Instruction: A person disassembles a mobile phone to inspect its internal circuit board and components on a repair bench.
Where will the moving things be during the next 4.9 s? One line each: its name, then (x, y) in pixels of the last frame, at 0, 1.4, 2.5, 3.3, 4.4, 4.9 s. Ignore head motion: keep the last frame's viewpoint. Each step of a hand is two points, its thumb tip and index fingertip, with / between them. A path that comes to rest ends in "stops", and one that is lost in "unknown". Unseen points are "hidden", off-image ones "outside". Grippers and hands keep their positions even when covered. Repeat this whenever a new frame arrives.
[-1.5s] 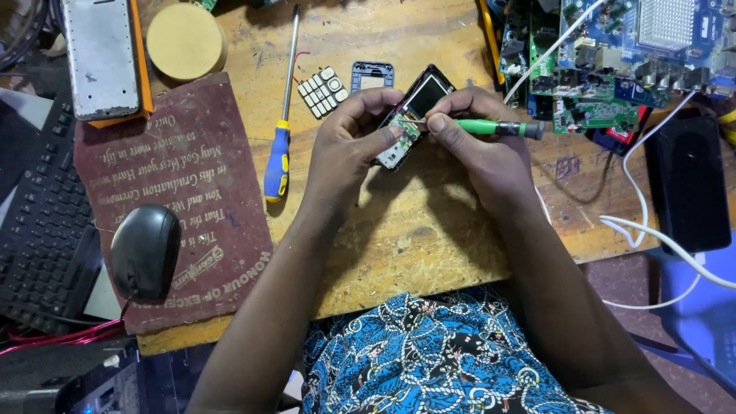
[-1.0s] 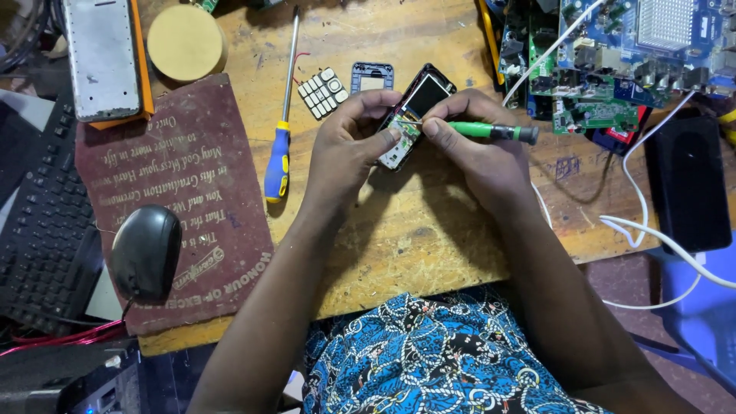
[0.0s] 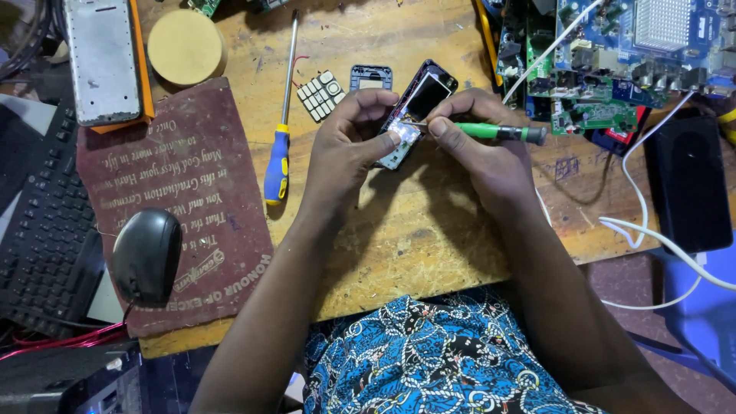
small black opened mobile phone: (415, 115) (372, 99) (413, 131) (397, 119) (392, 109) (392, 111)
green precision screwdriver: (483, 131) (454, 115) (434, 90) stops
red phone battery: (623, 133) (623, 133) (602, 150) (521, 158) (385, 141) (385, 143)
left hand: (404, 140)/(392, 96) (367, 123)/(350, 67) (422, 161)/(411, 90) (371, 114)/(418, 106) (370, 113)/(394, 105) (373, 118)/(396, 107)
right hand: (436, 118)/(438, 117) (440, 121)/(453, 83) (597, 177)/(635, 139) (524, 160)/(519, 150) (382, 148)/(399, 108) (390, 141)/(402, 111)

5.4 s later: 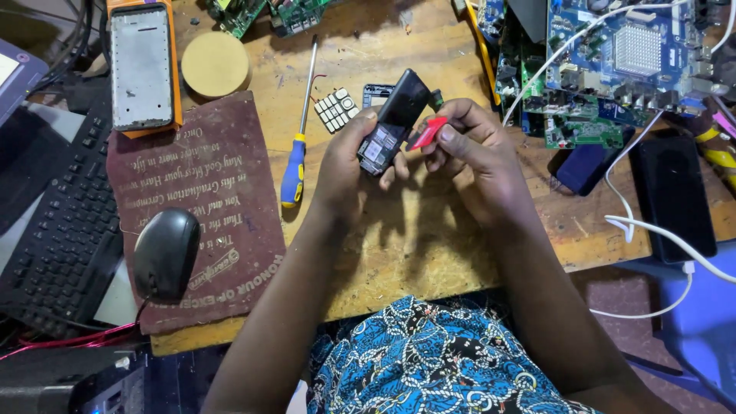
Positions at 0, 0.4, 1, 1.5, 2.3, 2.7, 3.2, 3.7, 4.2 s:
small black opened mobile phone: (393, 122) (391, 119) (388, 118) (386, 119) (387, 118) (383, 117) (410, 124) (399, 122) (394, 123)
red phone battery: (429, 132) (432, 150) (449, 144) (446, 139) (438, 150) (442, 139) (407, 150) (398, 146) (391, 148)
left hand: (376, 119)/(399, 111) (371, 115)/(398, 108) (367, 114)/(394, 109) (367, 114)/(393, 109) (367, 113)/(395, 108) (363, 112)/(391, 109) (382, 123)/(399, 127) (384, 123)/(396, 119) (379, 123)/(393, 116)
right hand: (442, 130)/(441, 119) (440, 135)/(432, 114) (440, 158)/(445, 124) (437, 161)/(447, 117) (433, 179)/(416, 148) (435, 140)/(444, 116) (402, 153)/(413, 127) (390, 152)/(406, 113) (387, 152)/(393, 120)

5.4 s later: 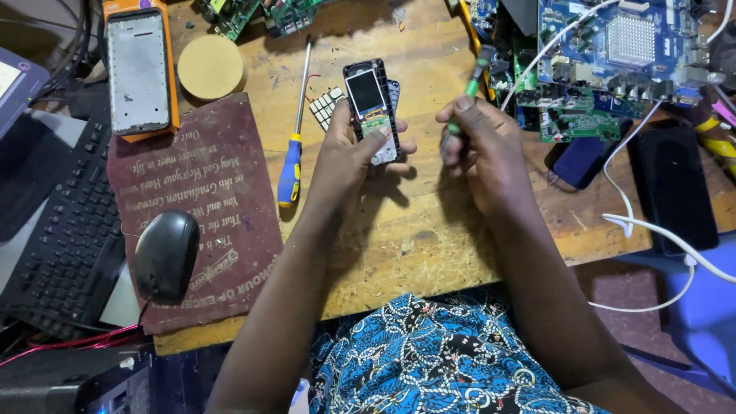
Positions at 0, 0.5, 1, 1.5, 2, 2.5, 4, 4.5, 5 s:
small black opened mobile phone: (371, 112) (383, 117) (387, 119) (400, 125) (399, 123) (377, 111) stops
green precision screwdriver: (466, 103) (455, 113) (454, 115) (470, 115) (459, 114) (464, 135) stops
left hand: (392, 144)/(377, 119) (383, 127)/(392, 110) (373, 116)/(389, 108) (390, 123)/(402, 117) (401, 128)/(402, 117) (393, 152)/(388, 119) stops
right hand: (464, 100)/(445, 120) (423, 133)/(427, 127) (420, 137)/(424, 132) (433, 128)/(438, 96) (434, 124)/(437, 104) (430, 127)/(431, 118) (412, 129)/(415, 131) (415, 128)/(418, 127) (417, 127)/(421, 128)

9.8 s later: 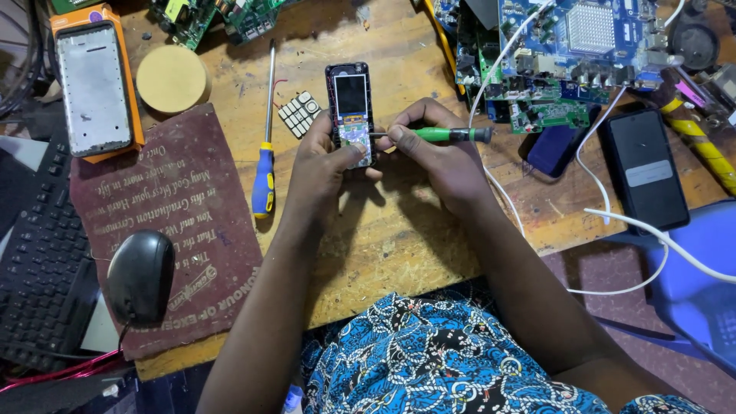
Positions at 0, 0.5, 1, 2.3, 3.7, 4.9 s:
right hand: (387, 130)/(388, 131) (380, 132)/(385, 132) (382, 132)/(386, 134) (381, 137)/(384, 132) (385, 139)/(388, 134) (376, 141)/(380, 135)

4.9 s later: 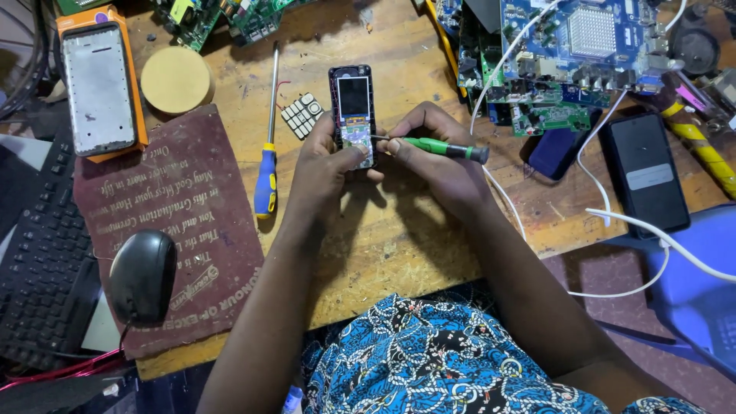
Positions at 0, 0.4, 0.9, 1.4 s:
right hand: (381, 143)/(384, 137) (385, 143)/(387, 135) (382, 146)/(385, 140) (411, 153)/(421, 150)

